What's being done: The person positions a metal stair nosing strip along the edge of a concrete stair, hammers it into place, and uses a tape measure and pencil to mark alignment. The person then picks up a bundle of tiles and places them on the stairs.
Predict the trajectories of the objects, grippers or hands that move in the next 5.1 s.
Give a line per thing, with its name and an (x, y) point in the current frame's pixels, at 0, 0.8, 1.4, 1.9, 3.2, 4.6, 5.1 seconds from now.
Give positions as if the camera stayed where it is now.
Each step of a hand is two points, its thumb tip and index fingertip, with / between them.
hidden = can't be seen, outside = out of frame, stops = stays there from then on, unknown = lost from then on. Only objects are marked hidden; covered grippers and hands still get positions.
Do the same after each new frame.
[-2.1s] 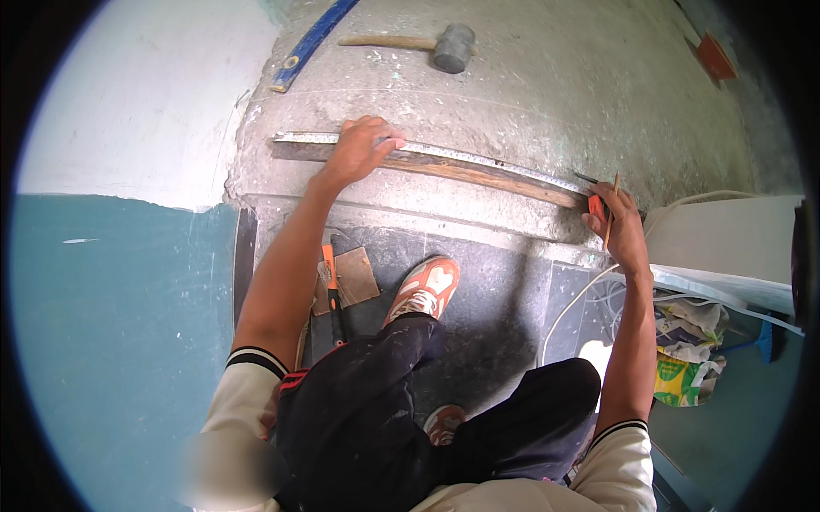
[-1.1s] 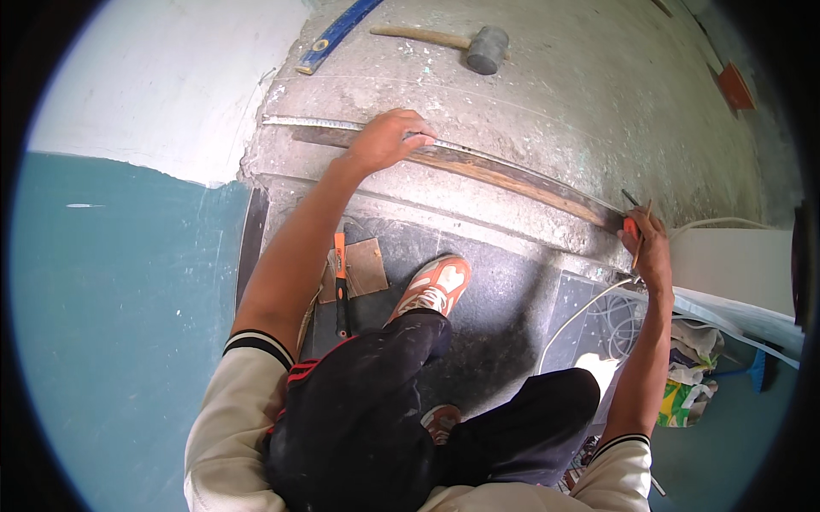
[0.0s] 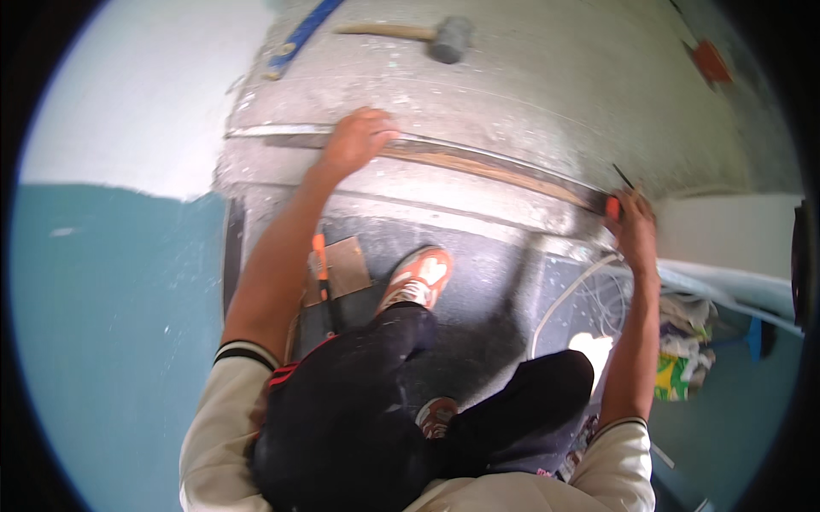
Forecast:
orange-brown pencil: (627, 211) (624, 209) (633, 227) (656, 231) (632, 218) (622, 214) (621, 214)
right hand: (607, 220)/(616, 191) (616, 216)/(620, 187) (652, 200)/(639, 186) (640, 208)/(634, 205) (626, 207)/(621, 211) (616, 209)/(614, 208) (616, 209)/(614, 208)

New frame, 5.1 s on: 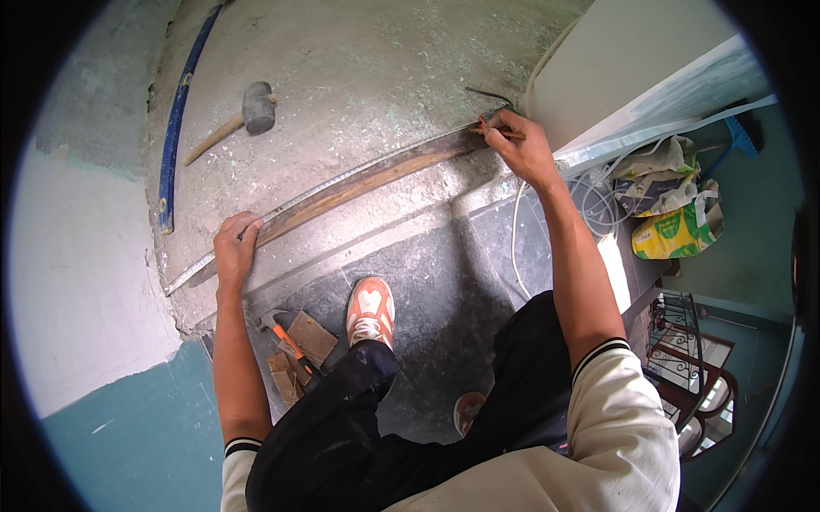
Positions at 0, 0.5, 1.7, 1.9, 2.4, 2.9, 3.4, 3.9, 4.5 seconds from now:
orange and black tape measure: (492, 122) hidden (489, 122) (491, 122) (488, 122) (479, 122) (471, 122) (475, 136) (250, 474)
orange-brown pencil: (501, 133) (502, 133) (501, 133) (503, 133) (505, 135) (484, 116) (483, 120) hidden hidden
right hand: (490, 133)/(492, 132) (491, 132)/(493, 132) (490, 132)/(493, 132) (493, 132)/(494, 133) (492, 129)/(497, 136) (478, 114)/(488, 123) (493, 140)/(487, 119) (487, 136)/(488, 123) outside/(208, 445)

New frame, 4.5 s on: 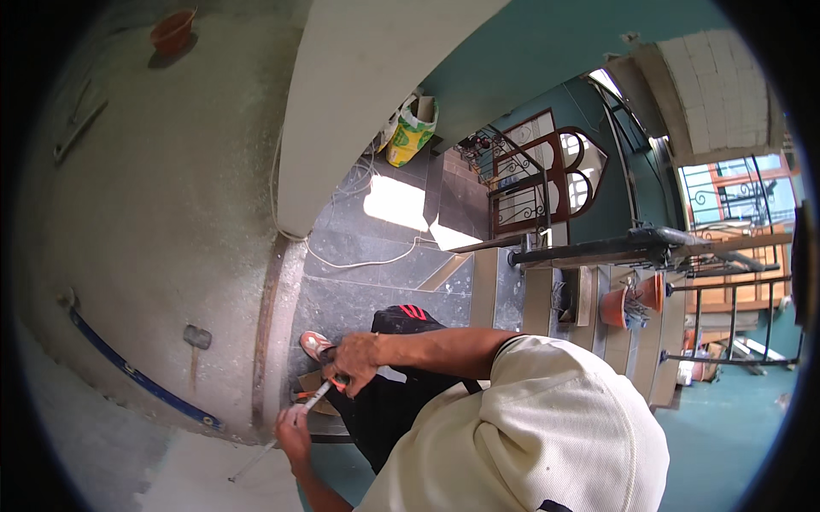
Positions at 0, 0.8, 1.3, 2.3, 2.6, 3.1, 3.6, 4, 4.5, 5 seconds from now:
orange and black tape measure: (337, 379) (216, 394) (68, 283) hidden hidden hidden hidden hidden hidden hidden
left hand: (301, 410)/(299, 407) (202, 408)/(204, 405) (67, 317)/(73, 319) unknown
right hand: (352, 393)/(328, 378) (219, 415)/(219, 401) (46, 290)/(71, 288) unknown

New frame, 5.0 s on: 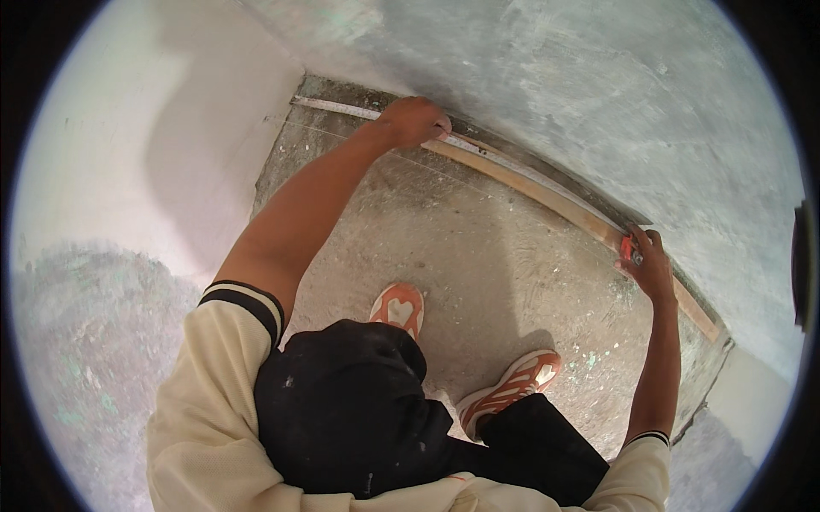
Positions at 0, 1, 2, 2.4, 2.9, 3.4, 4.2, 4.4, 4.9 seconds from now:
orange-brown pencil: (637, 248) (512, 162) (506, 168) (505, 169) (507, 169) (506, 167) (668, 246) (659, 273) (644, 253)
right hand: (624, 263)/(633, 228) (491, 158)/(491, 158) (485, 161)/(486, 161) (485, 161)/(484, 162) (486, 161)/(486, 163) (486, 160)/(486, 163) (649, 241)/(647, 244) (646, 252)/(643, 250) (625, 261)/(639, 247)

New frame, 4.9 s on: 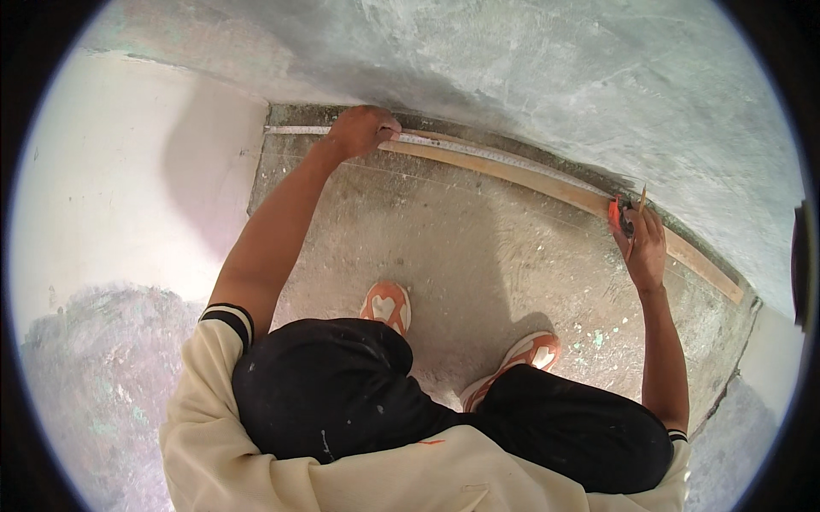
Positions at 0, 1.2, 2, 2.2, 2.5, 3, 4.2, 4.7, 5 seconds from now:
orange and black tape measure: (621, 215) (679, 253) (674, 252) (673, 251) (674, 251) (670, 261) (670, 250) stops
orange-brown pencil: (637, 218) (698, 246) (697, 246) (696, 245) (695, 243) hidden (638, 232) stops
left hand: (395, 134)/(393, 131) (393, 134)/(395, 130) (397, 133)/(398, 130) (397, 134)/(398, 130) (400, 134)/(401, 131) (406, 128)/(410, 126) (385, 135)/(386, 131) stops
right hand: (617, 229)/(629, 211) (674, 257)/(686, 250) (672, 258)/(686, 250) (671, 258)/(685, 248) (673, 255)/(684, 240) (692, 246)/(682, 240) (616, 218)/(616, 220) stops

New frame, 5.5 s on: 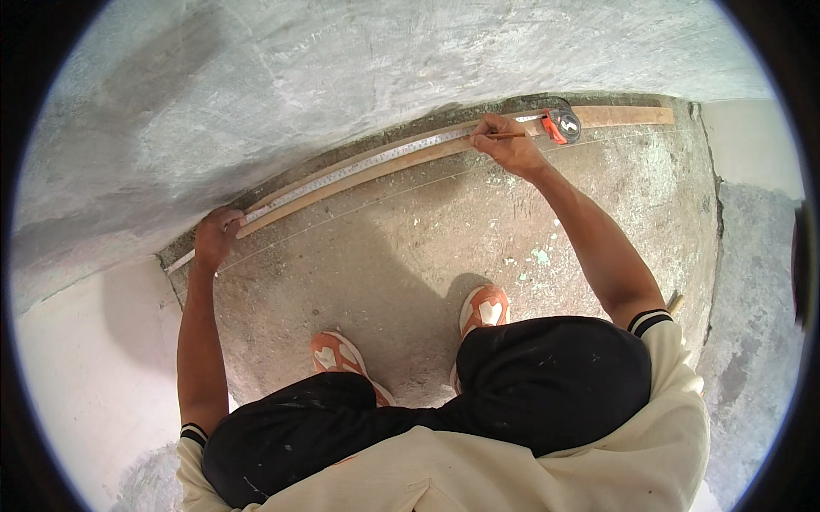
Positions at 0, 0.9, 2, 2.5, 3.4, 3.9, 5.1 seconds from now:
orange and black tape measure: (561, 125) (561, 124) (564, 126) (561, 125) (502, 285) (589, 232) (670, 364)
orange-brown pencil: (504, 136) (503, 134) (504, 134) (568, 107) (505, 278) hidden hidden
left hand: (237, 221)/(239, 214) (239, 221)/(240, 214) (239, 220)/(240, 214) (241, 221)/(241, 215) (396, 379)/(423, 359) (346, 497)/(348, 481) outside
right hand: (473, 141)/(478, 141) (473, 141)/(477, 142) (476, 143)/(480, 145) (560, 120)/(572, 102) (497, 297)/(508, 258) (598, 243)/(610, 236) unknown

